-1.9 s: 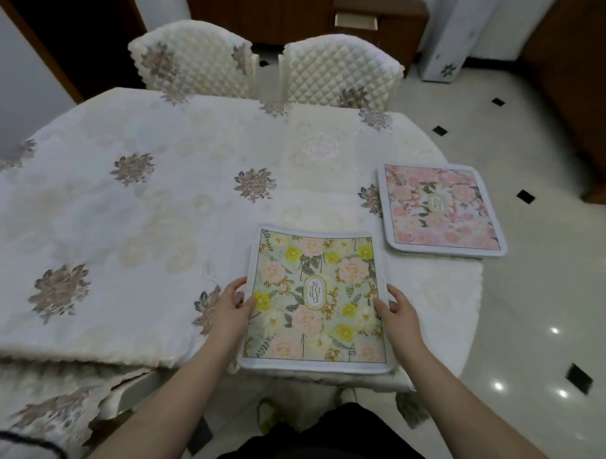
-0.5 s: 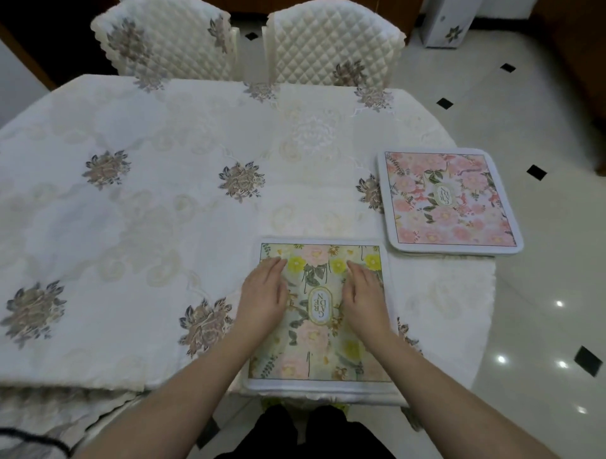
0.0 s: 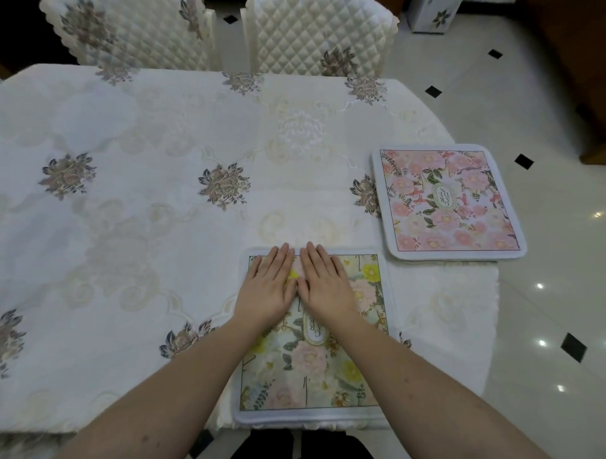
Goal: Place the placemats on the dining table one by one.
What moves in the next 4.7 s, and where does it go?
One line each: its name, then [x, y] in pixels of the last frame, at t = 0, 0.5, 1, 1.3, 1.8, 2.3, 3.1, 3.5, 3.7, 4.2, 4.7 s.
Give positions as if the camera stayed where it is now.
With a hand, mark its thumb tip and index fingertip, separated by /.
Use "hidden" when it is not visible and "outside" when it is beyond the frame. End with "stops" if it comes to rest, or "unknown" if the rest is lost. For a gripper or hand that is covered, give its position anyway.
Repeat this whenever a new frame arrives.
left hand: [293, 279]/[289, 251] [272, 277]/[261, 246] [250, 289]/[239, 259] [272, 327]/[262, 295] [298, 368]/[287, 330] [259, 368]/[252, 330] [391, 354]/[380, 306] [479, 411]/[479, 351] [542, 456]/[533, 389] outside outside
right hand: [301, 278]/[305, 251] [342, 274]/[357, 248] [380, 309]/[394, 281] [348, 347]/[355, 311] [312, 373]/[321, 337] [373, 365]/[383, 330] [447, 383]/[462, 347] outside/[571, 450] outside outside outside

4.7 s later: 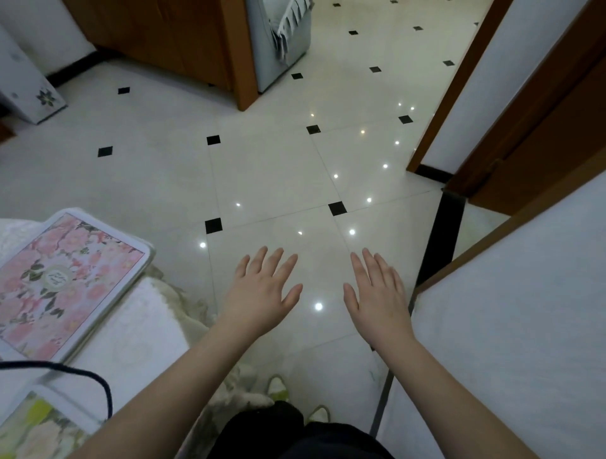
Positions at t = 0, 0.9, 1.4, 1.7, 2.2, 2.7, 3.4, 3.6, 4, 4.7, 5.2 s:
pink floral placemat: [57, 280] [57, 280] [57, 280] [57, 280] [57, 280] [57, 280] [57, 280] [57, 280] [57, 280] [57, 280] [53, 268]
left hand: [299, 283]/[292, 250] [289, 160]/[280, 148] [264, 118]/[248, 117] [225, 115]/[205, 115] [131, 128]/[113, 135] [72, 157]/[52, 171] [36, 210]/[17, 245] [61, 244]/[54, 280] [87, 276]/[73, 315] [100, 281]/[82, 316] [87, 282]/[83, 313]
right hand: [350, 283]/[357, 259] [335, 164]/[338, 149] [315, 112]/[312, 102] [275, 96]/[270, 88] [167, 97]/[158, 88] [94, 122]/[81, 119] [33, 173]/[11, 185] [25, 198]/[5, 214] [42, 240]/[2, 250] [49, 251]/[6, 265] [3, 244]/outside

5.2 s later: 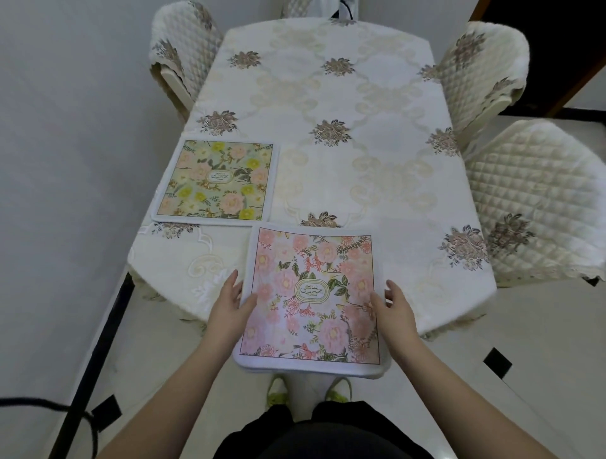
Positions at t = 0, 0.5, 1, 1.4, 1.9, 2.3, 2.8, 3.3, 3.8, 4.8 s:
pink floral placemat: [312, 293] [326, 286] [409, 302] [542, 375] outside outside outside outside outside [533, 123]
left hand: [254, 294]/[241, 270] [268, 277]/[268, 264] [345, 264]/[350, 248] [467, 310]/[472, 295] outside outside outside outside outside [510, 140]/[497, 136]
right hand: [372, 291]/[383, 278] [394, 297]/[403, 279] [499, 356]/[515, 338] outside outside outside outside outside outside [557, 100]/[545, 92]

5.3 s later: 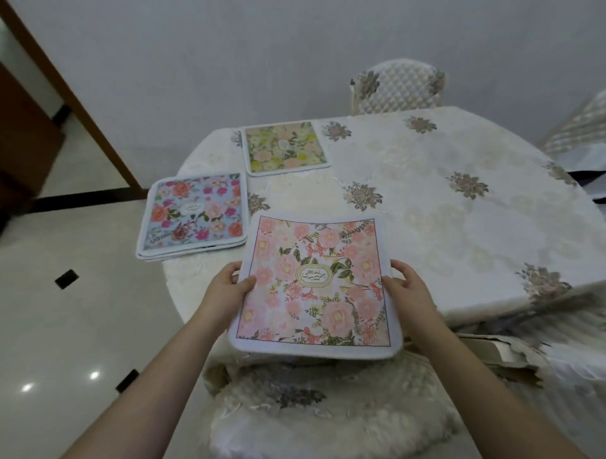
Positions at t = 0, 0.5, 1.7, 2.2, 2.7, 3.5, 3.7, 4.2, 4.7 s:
left hand: [253, 276]/[251, 268] [253, 280]/[257, 275] [292, 235]/[287, 223] [281, 243]/[271, 225] [279, 250]/[268, 236] [290, 305]/[282, 284] [278, 308]/[268, 283] [272, 294]/[265, 277] [284, 277]/[273, 257]
right hand: [383, 274]/[385, 261] [362, 255]/[363, 245] [298, 233]/[298, 219] [327, 232]/[332, 215] [336, 239]/[342, 223] [322, 296]/[323, 274] [343, 292]/[346, 267] [347, 278]/[352, 258] [330, 270]/[333, 247]

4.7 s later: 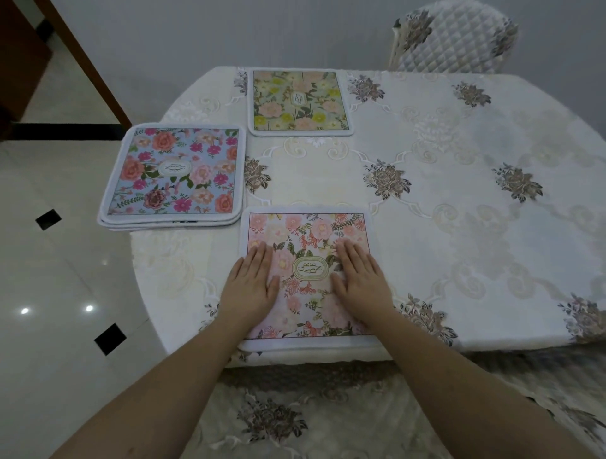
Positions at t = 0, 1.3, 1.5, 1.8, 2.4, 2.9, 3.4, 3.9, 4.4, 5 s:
left hand: [276, 274]/[266, 245] [268, 366]/[260, 305] [293, 448]/[278, 348] outside/[343, 447] outside unknown
right hand: [335, 272]/[342, 243] [357, 358]/[368, 322] [396, 428]/[402, 371] outside outside unknown

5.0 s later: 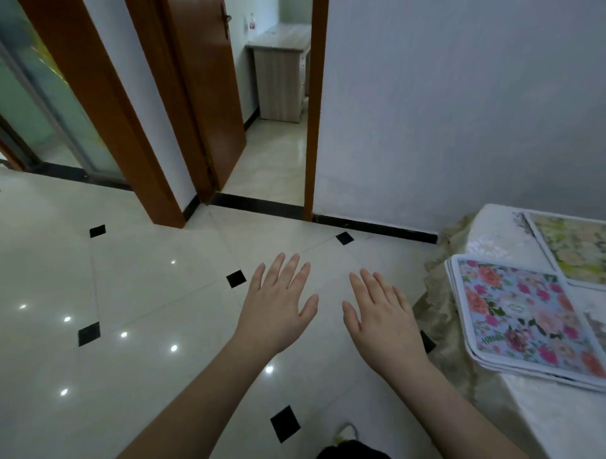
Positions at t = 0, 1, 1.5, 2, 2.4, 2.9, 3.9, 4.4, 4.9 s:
blue floral placemat: [521, 310] [521, 310] [521, 310] [521, 310] [521, 310] [521, 310] [514, 303] [534, 291] [536, 358]
left hand: [318, 291]/[309, 254] [456, 189]/[454, 183] [505, 189]/[514, 192] [534, 258]/[540, 261] [509, 277]/[523, 280] [507, 274]/[525, 278] [508, 264]/[521, 264] [544, 255]/[568, 255] [576, 317]/outside
right hand: [348, 301]/[352, 271] [472, 215]/[480, 216] [514, 221]/[528, 232] [546, 285]/[557, 303] [532, 311]/[559, 327] [519, 323]/[557, 350] [535, 342]/[549, 359] [548, 335]/[570, 352] [522, 418]/[548, 451]

